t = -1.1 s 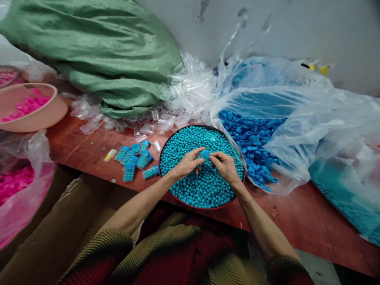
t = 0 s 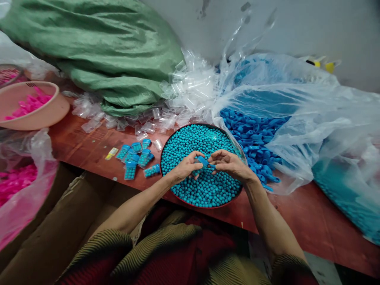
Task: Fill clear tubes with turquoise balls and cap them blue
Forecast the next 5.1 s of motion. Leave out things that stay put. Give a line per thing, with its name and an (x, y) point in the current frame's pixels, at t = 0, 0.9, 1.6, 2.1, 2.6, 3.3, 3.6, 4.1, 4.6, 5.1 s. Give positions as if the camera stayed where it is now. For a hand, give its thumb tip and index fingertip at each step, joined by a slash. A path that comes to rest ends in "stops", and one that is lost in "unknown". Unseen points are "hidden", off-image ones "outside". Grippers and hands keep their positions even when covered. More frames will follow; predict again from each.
clear tube of turquoise balls with blue cap: (201, 163) (203, 163) (191, 162) (172, 156) (155, 150) stops
clear tube of turquoise balls: hidden hidden hidden hidden (204, 150) (199, 153) (202, 155) (200, 161) (200, 159) (203, 158)
blue plastic cap: hidden hidden hidden hidden hidden hidden hidden hidden (218, 151) (208, 156)
left hand: (205, 165)/(205, 158) (206, 167)/(204, 154) (194, 163)/(195, 157) (157, 148)/(156, 139) (205, 151)/(209, 148) (202, 157)/(202, 153) (202, 156)/(201, 153) (203, 155)/(205, 154) (203, 158)/(203, 154) (204, 160)/(205, 154)
right hand: (214, 167)/(212, 156) (210, 156)/(208, 157) (192, 171)/(193, 159) (211, 137)/(209, 134) (211, 146)/(209, 148) (204, 152)/(199, 150) (206, 155)/(202, 154) (243, 141)/(245, 135) (216, 154)/(214, 146) (211, 159)/(209, 153)

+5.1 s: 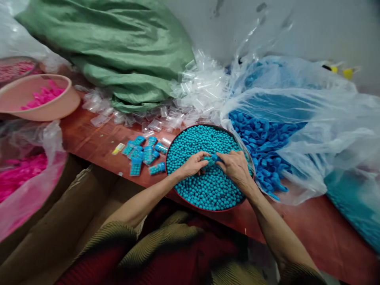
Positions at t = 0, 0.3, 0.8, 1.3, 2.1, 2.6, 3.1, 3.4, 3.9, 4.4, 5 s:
clear tube of turquoise balls: (209, 160) (210, 162) (206, 162) (209, 165) (205, 164) (163, 148) hidden hidden hidden hidden hidden
blue plastic cap: (215, 158) (214, 159) (209, 159) (210, 163) (206, 161) (166, 147) hidden hidden hidden hidden hidden
bunch of filled blue-capped tubes: (141, 154) (141, 154) (141, 154) (141, 154) (141, 154) (141, 154) (145, 157) (146, 159) (123, 183) (136, 204) (136, 204)
left hand: (210, 162)/(212, 156) (211, 164)/(213, 156) (209, 165)/(211, 151) (210, 167)/(211, 159) (211, 164)/(212, 160) (165, 151)/(167, 143) (153, 143)/(154, 137) (152, 149)/(155, 144) (118, 174)/(122, 171) (121, 160)/(121, 152) (128, 174)/(130, 173)
right hand: (217, 161)/(216, 154) (215, 162)/(212, 153) (214, 163)/(208, 156) (218, 166)/(213, 158) (198, 175)/(206, 154) (188, 170)/(186, 151) (158, 158)/(154, 150) (157, 156)/(155, 152) (126, 178)/(123, 173) (147, 169)/(143, 164) (179, 165)/(176, 158)

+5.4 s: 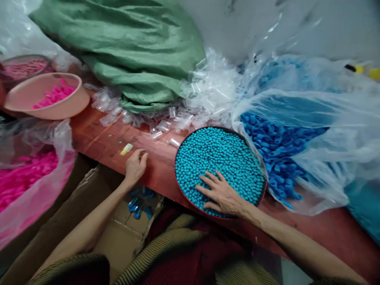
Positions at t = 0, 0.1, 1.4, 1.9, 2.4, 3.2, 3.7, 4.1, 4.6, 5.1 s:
round basin of turquoise balls: (220, 172) (221, 172) (217, 185) (221, 181) stops
bunch of empty clear tubes: (214, 101) (214, 101) (214, 101) (214, 101) (209, 116) (220, 144) (213, 145) stops
handful of clear tubes: hidden hidden hidden hidden hidden hidden hidden (218, 170) (224, 170) (223, 176)
left hand: (146, 154)/(146, 152) (161, 146)/(161, 143) (183, 143)/(184, 139) (180, 111)/(177, 113) (199, 106)/(197, 104) (211, 133)/(207, 122) (221, 174)/(228, 165) (216, 171)/(213, 170) (221, 171)/(221, 165) (220, 175)/(218, 172)
right hand: (203, 203)/(196, 185) (203, 204)/(195, 188) (249, 187)/(243, 180) (226, 86)/(225, 84) (213, 103)/(210, 103) (243, 138)/(240, 131) (227, 175)/(223, 177) (229, 140)/(226, 133) (232, 178)/(223, 168) (232, 181)/(225, 179)

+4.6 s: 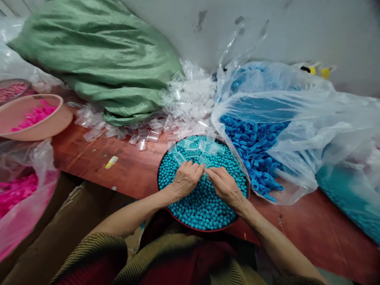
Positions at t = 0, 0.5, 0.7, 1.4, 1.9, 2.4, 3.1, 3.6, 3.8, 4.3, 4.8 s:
handful of clear tubes: (204, 172) (205, 177) (209, 179) (199, 196) (198, 194) (200, 182) (202, 184) (203, 188) stops
left hand: (202, 173)/(202, 167) (202, 177)/(202, 175) (202, 175)/(201, 177) (191, 199)/(189, 198) (203, 204)/(192, 201) (195, 188)/(194, 186) (201, 203)/(199, 193) (203, 197)/(205, 178) (202, 195)/(202, 183) (203, 196)/(204, 188) (201, 195)/(203, 174)
right hand: (212, 178)/(202, 169) (213, 181)/(208, 181) (211, 181)/(206, 177) (209, 196)/(207, 191) (204, 176)/(200, 169) (206, 174)/(201, 174) (206, 188)/(203, 182) (205, 184)/(203, 183) (206, 182)/(203, 184) (186, 170)/(187, 166) (208, 176)/(200, 177)

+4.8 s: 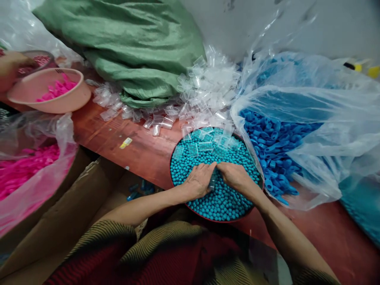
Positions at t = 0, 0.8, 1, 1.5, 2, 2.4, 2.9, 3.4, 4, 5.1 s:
handful of clear tubes: (212, 181) (212, 179) (214, 178) (205, 173) (209, 165) (210, 162) (211, 164) (207, 164) (207, 166) (209, 168)
handful of turquoise balls: hidden hidden hidden hidden (220, 159) (214, 158) (212, 161) hidden hidden hidden
bunch of blue plastic caps: hidden hidden hidden hidden hidden hidden (274, 141) (275, 138) (251, 139) (238, 150)
left hand: (210, 186)/(215, 166) (209, 183)/(213, 169) (211, 185)/(216, 169) (202, 179)/(207, 159) (211, 176)/(211, 154) (220, 173)/(215, 152) (220, 176)/(213, 149) (212, 172)/(209, 155) (212, 172)/(210, 162) (213, 173)/(211, 162)
right hand: (220, 168)/(211, 168) (217, 160)/(212, 153) (219, 167)/(212, 161) (236, 156)/(230, 155) (230, 146)/(223, 152) (222, 149)/(214, 147) (215, 154)/(209, 149) (276, 129)/(274, 128) (251, 131)/(246, 134) unknown

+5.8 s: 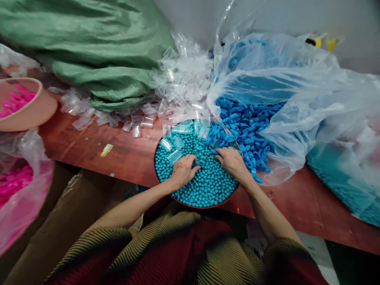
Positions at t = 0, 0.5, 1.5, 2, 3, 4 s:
handful of clear tubes: (195, 163) (196, 158) (194, 161) (197, 162) (192, 166) (160, 172)
blue plastic cap: hidden (220, 152) (198, 158) (199, 159) (194, 164) (162, 170)
left hand: (199, 166)/(196, 162) (195, 159)/(194, 160) (197, 165)/(196, 161) (199, 168)/(201, 154) (195, 171)/(196, 159) (161, 174)/(164, 166)
right hand: (217, 157)/(217, 154) (221, 155)/(217, 146) (205, 160)/(199, 156) (203, 162)/(201, 163) (199, 167)/(196, 162) (185, 180)/(183, 168)

